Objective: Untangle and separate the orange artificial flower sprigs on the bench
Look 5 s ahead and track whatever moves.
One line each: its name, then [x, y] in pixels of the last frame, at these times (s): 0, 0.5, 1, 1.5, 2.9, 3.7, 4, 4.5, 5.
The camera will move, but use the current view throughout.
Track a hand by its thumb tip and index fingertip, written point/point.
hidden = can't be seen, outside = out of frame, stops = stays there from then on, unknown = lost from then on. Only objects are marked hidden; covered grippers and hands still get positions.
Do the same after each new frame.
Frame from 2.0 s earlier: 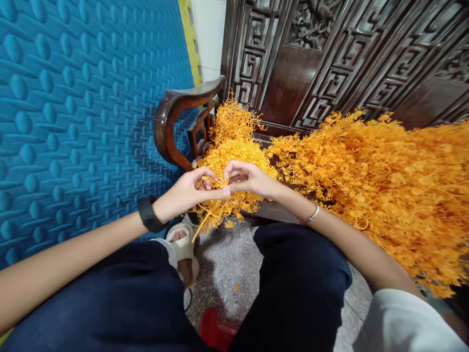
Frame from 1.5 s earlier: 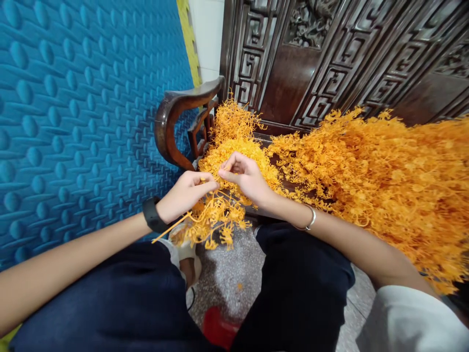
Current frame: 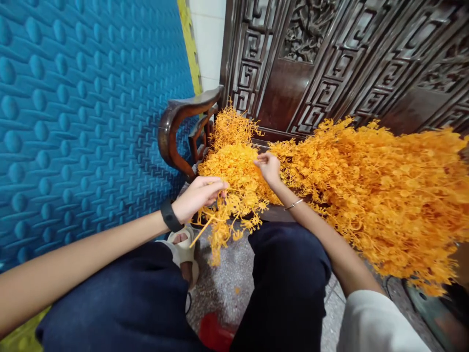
orange artificial flower sprig: [227, 213] [224, 212] [216, 213] [220, 215] [215, 217] [213, 210] [224, 227] [219, 284] [212, 262]
left hand: [230, 185]/[225, 196] [225, 186]/[222, 192] [227, 198]/[222, 201] [232, 189]/[221, 191] [232, 188]/[230, 197] [227, 190]/[227, 197] [238, 210]/[239, 217] [244, 246]/[254, 238] [230, 218]/[246, 201]
right hand: [255, 160]/[257, 158] [252, 156]/[251, 154] [224, 190]/[231, 181] [223, 177]/[230, 171] [257, 146]/[265, 144] [255, 155]/[256, 156] [231, 172]/[229, 177] [206, 190]/[200, 224] [211, 239]/[206, 229]

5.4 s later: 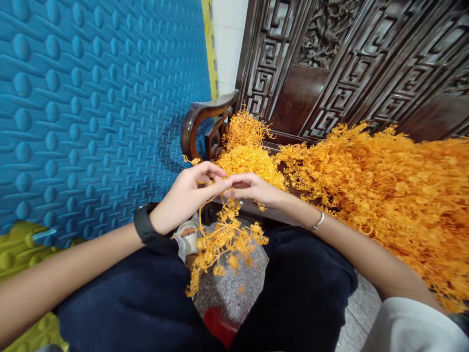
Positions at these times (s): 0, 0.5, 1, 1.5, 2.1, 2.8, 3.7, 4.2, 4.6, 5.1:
orange artificial flower sprig: [224, 238] [217, 215] [224, 217] [209, 230] [229, 229] [226, 223] [219, 225] [231, 212] [231, 209] [222, 219]
left hand: [235, 183]/[229, 181] [231, 198]/[227, 205] [232, 188]/[227, 199] [231, 192]/[225, 202] [240, 213]/[244, 218] [237, 206]/[245, 208] [238, 200]/[233, 209] [241, 184]/[240, 191] [241, 185]/[243, 188] [237, 189]/[235, 192]
right hand: [224, 197]/[224, 196] [231, 188]/[230, 186] [235, 178]/[241, 176] [287, 158]/[292, 158] [269, 161]/[269, 153] [234, 197]/[227, 190] [245, 190]/[251, 196] [247, 168]/[252, 176] [247, 165]/[251, 172] [273, 162]/[277, 160]

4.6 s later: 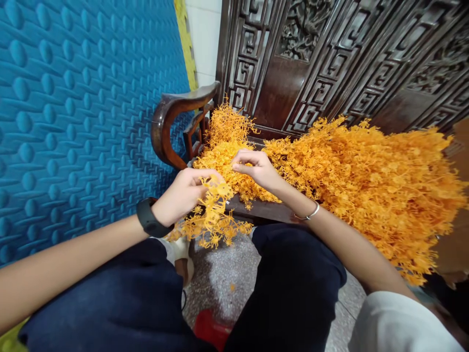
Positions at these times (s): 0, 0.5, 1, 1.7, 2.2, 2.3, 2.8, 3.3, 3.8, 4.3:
orange artificial flower sprig: [213, 215] [203, 227] [207, 216] [199, 222] [200, 205] [199, 206] [200, 207] [205, 206] [215, 199] [210, 187]
left hand: [222, 188]/[225, 191] [219, 192]/[217, 196] [216, 188]/[210, 187] [216, 183]/[209, 188] [219, 192]/[212, 184] [216, 192]/[210, 191] [222, 189]/[206, 203] [222, 188]/[208, 199] [222, 167]/[209, 183] [230, 165]/[217, 185]
right hand: [228, 165]/[234, 172] [258, 159]/[262, 157] [257, 160]/[249, 159] [223, 197]/[223, 186] [211, 173]/[225, 171] [211, 172]/[224, 170] [207, 175]/[224, 173] [219, 168]/[235, 169] [230, 146]/[246, 154] [280, 135]/[289, 146]

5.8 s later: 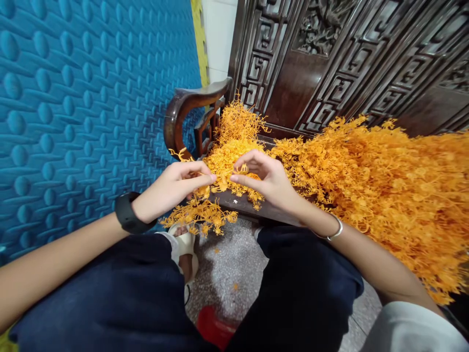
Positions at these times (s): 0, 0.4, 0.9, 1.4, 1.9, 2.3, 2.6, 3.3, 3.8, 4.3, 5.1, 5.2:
orange artificial flower sprig: [200, 208] [204, 212] [214, 212] [205, 213] [207, 214] [203, 215] [208, 215] [206, 228] [198, 232] [213, 220] [217, 217] [212, 219]
left hand: [218, 179]/[213, 188] [220, 187]/[214, 200] [225, 180]/[220, 196] [221, 187]/[217, 196] [221, 185]/[214, 193] [223, 180]/[224, 184] [222, 181]/[223, 187] [228, 189]/[208, 202] [223, 199]/[199, 208] [230, 192]/[227, 197] [227, 175]/[225, 186] [227, 174]/[225, 187]
right hand: [231, 183]/[238, 171] [238, 169]/[250, 170] [261, 145]/[269, 148] [273, 160]/[276, 162] [271, 171]/[273, 167] [239, 194]/[236, 174] [228, 198]/[233, 188] [233, 182]/[240, 181] [279, 159]/[285, 159] [274, 168]/[278, 167] [223, 204]/[219, 204] [225, 199]/[223, 198]

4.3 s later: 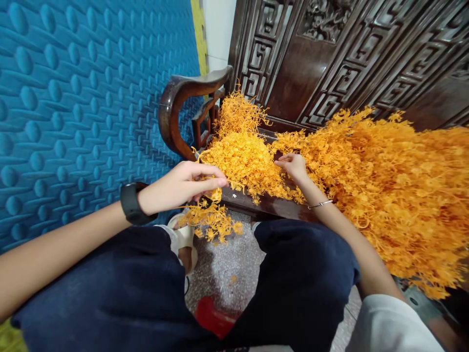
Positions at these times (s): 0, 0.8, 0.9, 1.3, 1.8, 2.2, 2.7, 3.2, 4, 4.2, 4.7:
orange artificial flower sprig: [210, 214] [214, 211] [208, 212] [200, 211] [202, 214] [204, 213] [201, 219] [208, 212] [208, 216] [202, 213] [205, 210]
left hand: [227, 185]/[224, 190] [224, 168]/[222, 179] [224, 166]/[222, 180] [227, 173]/[228, 157] [221, 167]/[221, 170] [223, 165]/[219, 168] [232, 177]/[222, 184] [227, 184]/[220, 192] [233, 183]/[232, 183] [230, 183]/[228, 184] [218, 159]/[217, 171]
right hand: [274, 162]/[278, 161] [220, 197]/[216, 197] [222, 192]/[220, 191] [230, 158]/[236, 164] [224, 167]/[239, 166] [234, 155]/[246, 157] [232, 157]/[243, 158] [289, 134]/[297, 135] [246, 135]/[247, 128] [235, 158]/[227, 158] [227, 140]/[232, 143]

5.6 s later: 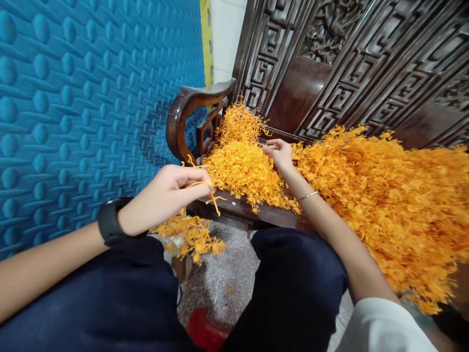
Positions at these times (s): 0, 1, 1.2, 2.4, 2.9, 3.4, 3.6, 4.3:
orange artificial flower sprig: [192, 229] [189, 218] [196, 214] [201, 215] [199, 221] [199, 218] [202, 217] [191, 222]
left hand: [212, 187]/[209, 202] [205, 185]/[203, 199] [207, 186]/[203, 200] [212, 189]/[207, 201] [210, 187]/[206, 200] [204, 183]/[202, 196] [206, 183]/[204, 196] [197, 184]/[194, 195]
right hand: [266, 146]/[267, 143] [229, 162]/[236, 145] [233, 170]/[236, 151] [233, 174]/[234, 160] [242, 182]/[237, 164] [241, 209]/[230, 198] [244, 199]/[233, 190] [250, 189]/[238, 180]

